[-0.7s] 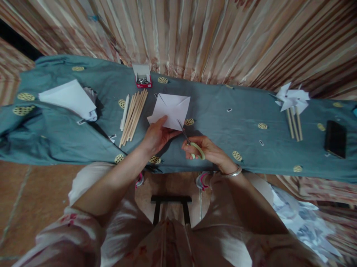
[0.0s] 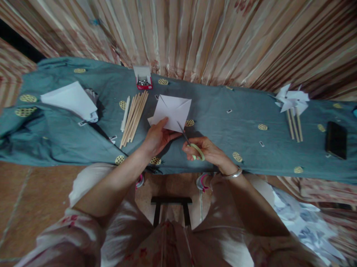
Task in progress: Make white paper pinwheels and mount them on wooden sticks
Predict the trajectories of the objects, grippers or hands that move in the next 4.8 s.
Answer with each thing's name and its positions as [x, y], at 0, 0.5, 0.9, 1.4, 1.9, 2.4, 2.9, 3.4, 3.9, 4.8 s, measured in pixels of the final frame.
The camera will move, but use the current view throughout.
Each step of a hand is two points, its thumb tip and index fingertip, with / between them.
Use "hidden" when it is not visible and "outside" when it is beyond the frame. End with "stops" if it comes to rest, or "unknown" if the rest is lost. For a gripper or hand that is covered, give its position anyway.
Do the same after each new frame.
white paper square: [171, 113] [171, 113] [173, 114] [173, 115] [175, 116] [175, 117] [175, 117] [174, 118] [169, 113] [188, 131]
green-handled scissors: [189, 142] [188, 142] [188, 141] [189, 141] [189, 141] [189, 141] [189, 140] [189, 140] [190, 144] [220, 135]
left hand: [169, 118]/[175, 116] [168, 118]/[175, 116] [170, 119]/[175, 117] [171, 119]/[174, 117] [172, 121]/[176, 117] [171, 122]/[176, 118] [172, 122]/[175, 118] [171, 122]/[176, 118] [166, 117]/[172, 112] [184, 131]/[190, 129]
right hand: [180, 150]/[185, 153] [181, 150]/[185, 153] [181, 149]/[185, 152] [181, 149]/[185, 152] [181, 150]/[185, 151] [180, 150]/[186, 151] [180, 149]/[186, 152] [180, 149]/[186, 151] [182, 157]/[188, 156] [222, 140]/[227, 138]

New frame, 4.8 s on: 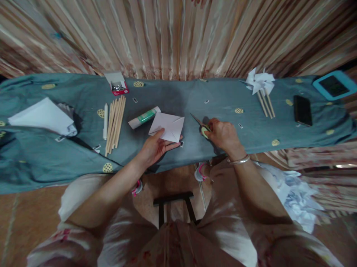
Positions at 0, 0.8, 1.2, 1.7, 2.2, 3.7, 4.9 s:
white paper square: [167, 127] [174, 130] [169, 131] stops
green-handled scissors: [202, 126] [202, 127] [200, 129] [210, 129] stops
green and white glue stick: [145, 117] [145, 117] [145, 117] [153, 113] [169, 118] [183, 118] [179, 121]
white glue stick cap: [133, 124] [133, 124] [134, 124] [141, 126] [156, 132] [147, 130] [147, 130]
left hand: [166, 129]/[172, 125] [176, 142]/[176, 148] [144, 124]/[139, 109] [150, 119]/[151, 117] [161, 126]/[164, 125] [176, 154]/[178, 140] [176, 155]/[178, 141]
right hand: [204, 131]/[209, 127] [206, 123]/[208, 123] [194, 120]/[196, 121] [175, 119]/[176, 123] [171, 112]/[172, 118] [171, 126]/[180, 124] [170, 131]/[177, 128]

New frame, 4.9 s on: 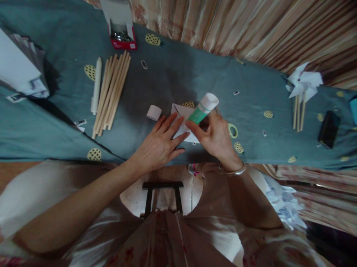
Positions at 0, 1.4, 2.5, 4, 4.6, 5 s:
white paper square: [185, 124] [186, 124] [186, 124] [194, 127] stops
green and white glue stick: [201, 111] [205, 110] [204, 111] [222, 101] [205, 100] [198, 102]
white glue stick cap: [154, 113] [154, 113] [154, 113] [154, 112] [165, 109] [167, 111]
left hand: [183, 151]/[189, 135] [184, 152]/[191, 135] [184, 152]/[190, 135] [163, 121]/[150, 106] [167, 116]/[164, 106] [170, 118]/[167, 110]
right hand: [186, 122]/[195, 119] [189, 121]/[197, 120] [189, 123]/[197, 121] [225, 90]/[206, 103] [208, 92]/[198, 101] [202, 96]/[194, 106]

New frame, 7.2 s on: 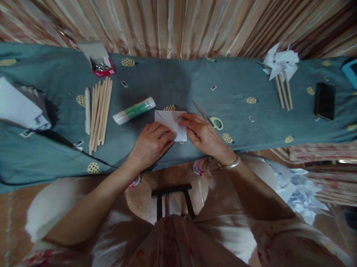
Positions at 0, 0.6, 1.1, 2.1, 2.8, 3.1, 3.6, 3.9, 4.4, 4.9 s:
white paper square: [171, 125] [170, 130] [170, 134] [169, 134] [169, 133] [169, 133] [168, 134] [168, 134] [169, 132] [171, 134]
left hand: [174, 142]/[175, 137] [171, 147]/[171, 148] [170, 154]/[173, 151] [169, 151]/[174, 148] stops
right hand: [189, 128]/[176, 124] [192, 143]/[181, 141] [178, 147]/[176, 150] [175, 144]/[176, 142] [175, 146]/[175, 144] [175, 146]/[175, 144] [175, 147]/[171, 141] [176, 146]/[169, 143] [178, 147]/[165, 143] [184, 134]/[175, 124]

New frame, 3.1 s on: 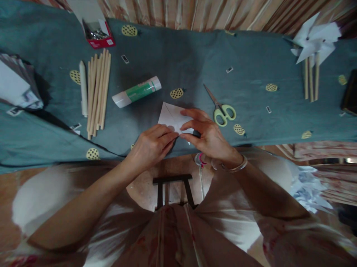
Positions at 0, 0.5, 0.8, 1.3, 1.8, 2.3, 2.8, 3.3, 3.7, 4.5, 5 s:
left hand: [175, 140]/[179, 136] [175, 140]/[179, 136] [176, 140]/[179, 136] [175, 140]/[179, 137] [174, 140]/[180, 135] [162, 127]/[167, 122] [175, 138]/[174, 135] [172, 147]/[174, 146] [173, 148]/[174, 146] [173, 150]/[180, 146] [173, 150]/[180, 146]
right hand: [181, 135]/[180, 133] [180, 136]/[176, 129] [182, 135]/[174, 131] [184, 136]/[169, 131] [192, 122]/[181, 110] [195, 128]/[186, 126] [195, 128]/[186, 125] [195, 139]/[183, 135] [187, 142]/[183, 142] [184, 134]/[182, 137] [182, 132]/[181, 136]

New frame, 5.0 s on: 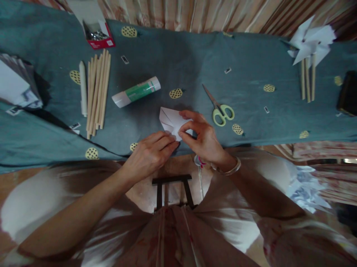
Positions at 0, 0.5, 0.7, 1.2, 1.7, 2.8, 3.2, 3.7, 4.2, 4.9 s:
left hand: [172, 150]/[179, 145] [173, 149]/[179, 145] [173, 148]/[179, 145] [174, 148]/[178, 144] [173, 148]/[178, 144] [174, 147]/[177, 145] [173, 147]/[178, 145] [174, 147]/[177, 145] [164, 140]/[172, 136] [171, 140]/[173, 138]
right hand: [181, 132]/[180, 136] [180, 132]/[180, 135] [181, 131]/[179, 135] [180, 131]/[180, 134] [179, 132]/[179, 133] [182, 138]/[169, 134] [185, 140]/[171, 133] [182, 138]/[170, 134] [195, 120]/[184, 114] [191, 131]/[182, 126]

